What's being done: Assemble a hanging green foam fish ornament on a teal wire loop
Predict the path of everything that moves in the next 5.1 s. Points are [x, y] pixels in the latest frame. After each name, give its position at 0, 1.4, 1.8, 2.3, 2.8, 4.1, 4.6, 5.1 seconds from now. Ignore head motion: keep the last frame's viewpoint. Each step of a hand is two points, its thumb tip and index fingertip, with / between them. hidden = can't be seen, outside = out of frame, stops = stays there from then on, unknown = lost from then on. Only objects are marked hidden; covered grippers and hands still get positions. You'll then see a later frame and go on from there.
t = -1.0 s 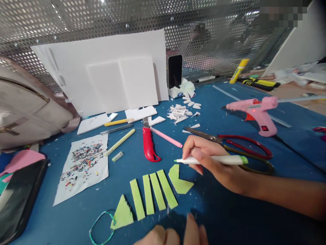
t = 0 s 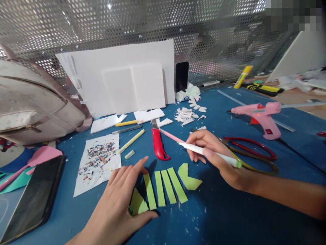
white marker with green ends: [209, 154] [172, 181] [175, 190] [172, 176] [174, 185] [174, 196] [174, 187] [177, 200]
left hand: [152, 203]/[148, 160] [143, 198]/[137, 154] [143, 198]/[138, 154] [143, 198]/[138, 155] [144, 198]/[138, 155] [144, 199]/[138, 155] stops
right hand: [202, 148]/[190, 145] [164, 179]/[167, 187] [164, 187]/[168, 195] [166, 177]/[168, 186] [165, 185]/[166, 191] [163, 194]/[165, 200] [164, 199]/[165, 201] [162, 193]/[163, 202]

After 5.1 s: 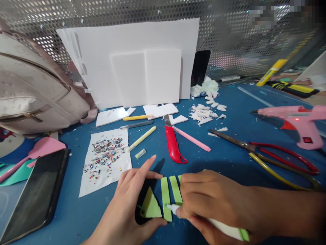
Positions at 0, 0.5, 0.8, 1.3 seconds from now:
right hand: [188, 209]/[186, 218] [187, 207]/[183, 215] [190, 215]/[182, 219] [192, 244]/[183, 226]

